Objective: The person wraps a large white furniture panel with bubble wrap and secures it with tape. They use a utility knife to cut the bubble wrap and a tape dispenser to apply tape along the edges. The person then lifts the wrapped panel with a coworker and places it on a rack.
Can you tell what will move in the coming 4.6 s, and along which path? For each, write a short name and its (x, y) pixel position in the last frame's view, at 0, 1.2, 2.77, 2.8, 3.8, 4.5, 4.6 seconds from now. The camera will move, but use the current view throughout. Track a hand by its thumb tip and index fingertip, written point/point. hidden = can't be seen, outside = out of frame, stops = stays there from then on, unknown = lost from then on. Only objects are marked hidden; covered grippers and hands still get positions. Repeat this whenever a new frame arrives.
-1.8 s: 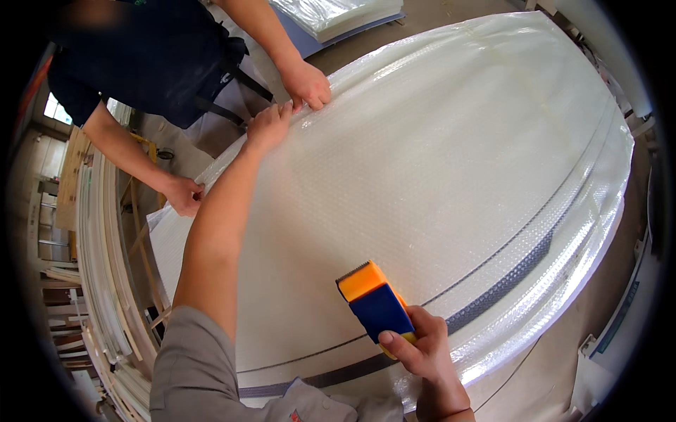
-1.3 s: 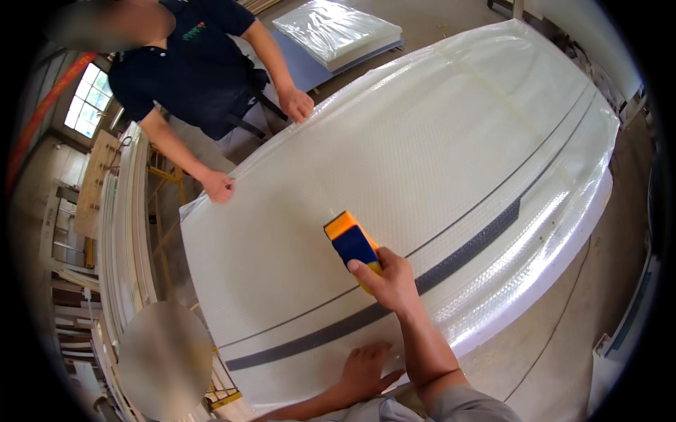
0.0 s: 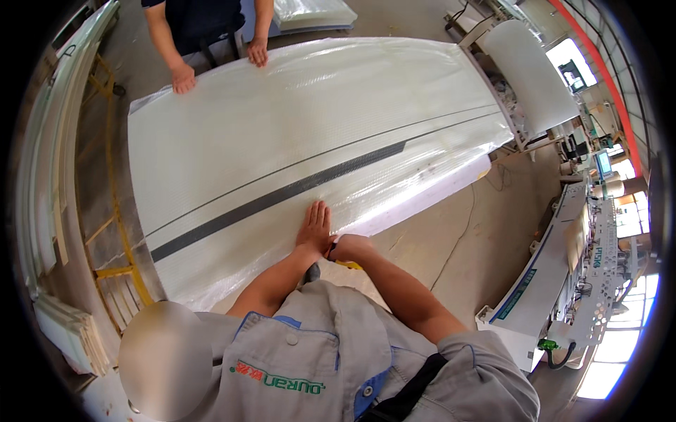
orange and blue tape dispenser: (346, 262) (333, 186) stops
left hand: (334, 235)/(325, 207) (205, 300)/(200, 296) (218, 311)/(218, 308) (217, 311)/(218, 307) (171, 274)/(177, 281) (177, 278)/(173, 282) (176, 278)/(171, 281)
right hand: (332, 255)/(342, 254) (199, 308)/(189, 297) (196, 319)/(191, 321) (197, 317)/(193, 318) (201, 272)/(202, 268) (230, 259)/(231, 253) (230, 256)/(230, 249)

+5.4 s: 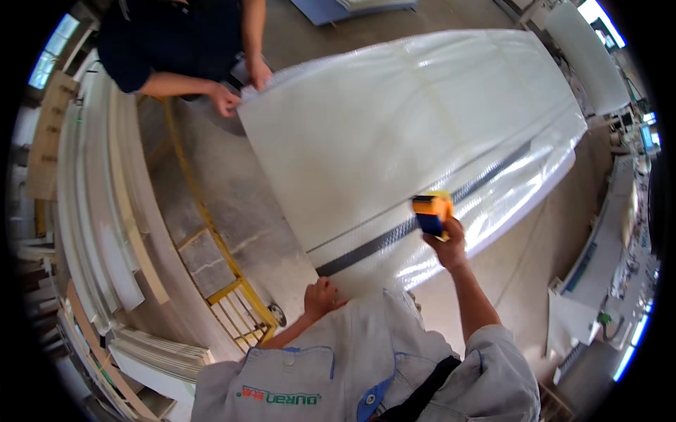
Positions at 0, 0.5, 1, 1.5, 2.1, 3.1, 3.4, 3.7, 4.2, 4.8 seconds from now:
orange and blue tape dispenser: (432, 213) (365, 214) (340, 231) (307, 175) (307, 186) (319, 225) (337, 251) (381, 329) (374, 316) (443, 291)
left hand: (344, 297)/(332, 289) (345, 246)/(349, 219) (324, 211)/(325, 215) (266, 80)/(262, 82) (278, 87)/(271, 99) (342, 286)/(331, 284) (350, 286)/(332, 278) (350, 286)/(335, 277) (374, 297)/(359, 274) (360, 265)/(336, 244)
right hand: (427, 237)/(437, 226) (376, 249)/(377, 228) (351, 260)/(356, 241) (309, 190)/(317, 200) (307, 199)/(317, 211) (317, 222)/(326, 227) (339, 253)/(343, 258) (383, 335)/(384, 333) (371, 321)/(378, 319) (437, 294)/(441, 294)

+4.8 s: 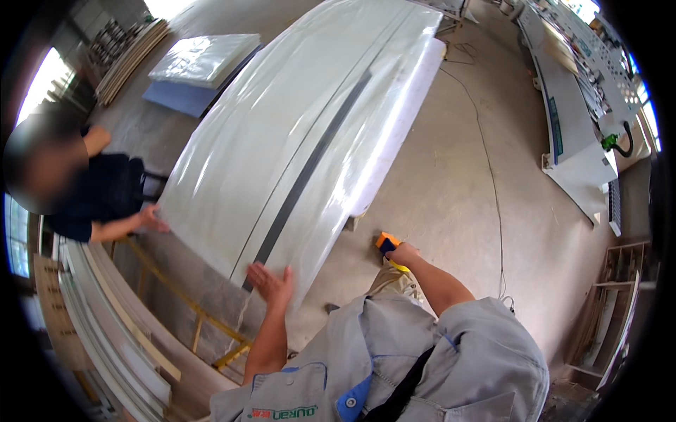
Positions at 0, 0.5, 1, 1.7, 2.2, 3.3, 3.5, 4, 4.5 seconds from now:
orange and blue tape dispenser: (389, 247) (411, 163) (395, 173) (486, 134) (517, 95) outside outside hidden hidden
bubble-wrapped white panel with dark stripes: (301, 132) (301, 132) (301, 132) (301, 132) (301, 132) (389, 5) (386, 13) (367, 11) (357, 24)
left hand: (286, 269)/(254, 264) (333, 212)/(298, 210) (299, 278)/(275, 277) (404, 121)/(398, 112) (452, 50)/(449, 50) (426, 27)/(429, 32) (429, 36)/(432, 39) (429, 28)/(429, 32) (445, 29)/(440, 35)
right hand: (386, 253)/(397, 251) (417, 182)/(415, 171) (405, 188)/(401, 179) (489, 142)/(491, 147) (517, 99)/(519, 104) outside outside (436, 3)/(437, 7) outside/(339, 2)

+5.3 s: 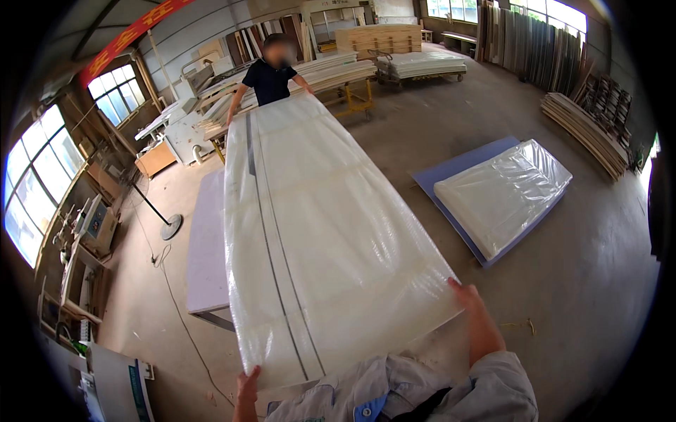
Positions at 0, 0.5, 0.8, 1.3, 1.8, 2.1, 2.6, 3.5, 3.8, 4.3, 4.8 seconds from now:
bubble-wrapped white panel with dark stripes: (317, 216) (367, 199) (382, 176) (411, 149) (426, 122) (425, 107) (423, 93) (434, 74) (433, 68) (423, 61) (414, 60)
left hand: (257, 366)/(258, 368) (306, 341)/(301, 345) (316, 300)/(309, 304) (348, 217)/(340, 223) (358, 156)/(351, 161) (362, 123)/(355, 128) (373, 96)/(366, 101) (392, 67)/(390, 71) (396, 62)/(393, 65) (391, 54)/(389, 57) (383, 55)/(381, 58)
right hand: (449, 280)/(457, 295) (491, 269)/(496, 279) (495, 265)/(500, 276) (501, 215)/(505, 233) (481, 179)/(482, 196) (469, 155)/(471, 170) (449, 118)/(451, 132) (444, 92)/(443, 99) (438, 76)/(439, 85) (426, 67)/(427, 74) (408, 64)/(408, 69)

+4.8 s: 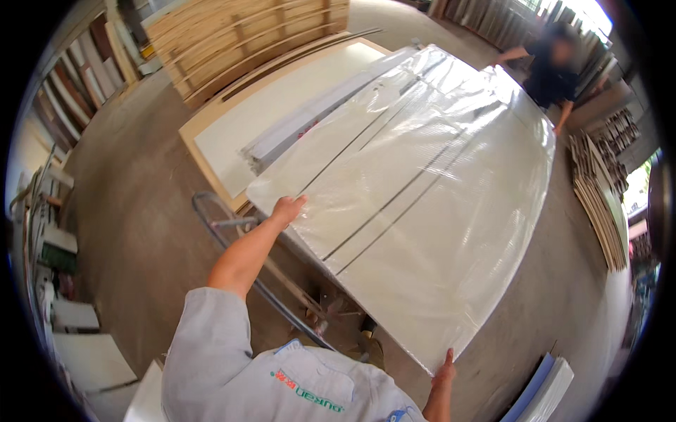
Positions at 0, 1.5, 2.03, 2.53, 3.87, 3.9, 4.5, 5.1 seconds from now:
bubble-wrapped white panel with dark stripes: (438, 200) (421, 166) (427, 299) stops
left hand: (298, 199)/(289, 206) (346, 322)/(349, 300) (391, 349)/(387, 338) (467, 333)/(470, 330) outside outside outside outside
right hand: (451, 346)/(442, 350) (379, 319)/(381, 330) outside outside outside/(419, 421) outside outside outside

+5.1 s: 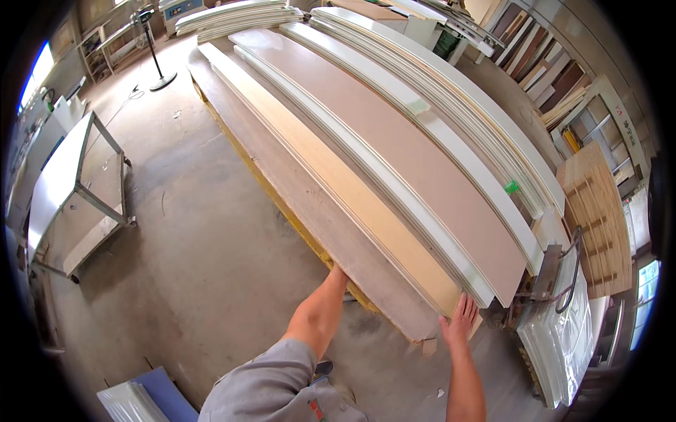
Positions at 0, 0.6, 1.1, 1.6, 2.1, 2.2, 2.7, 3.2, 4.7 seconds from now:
yellow wheeled cart loaded with long boards: (386, 142) (362, 150) (320, 142) (284, 153) (260, 152) (245, 159) (194, 132) (194, 132) hidden
left hand: (340, 237)/(355, 235) (300, 242)/(316, 241) (287, 260)/(303, 261) (248, 267)/(264, 270) (217, 262)/(233, 268) (212, 264)/(227, 271) (123, 297)/(124, 303) (38, 268)/(41, 269) unknown
right hand: (442, 321)/(466, 295) (398, 345)/(424, 320) (377, 366)/(409, 346) (331, 384)/(361, 371) (280, 388)/(303, 382) (270, 390)/(292, 385) (200, 336)/(211, 327) (105, 215)/(110, 205) unknown

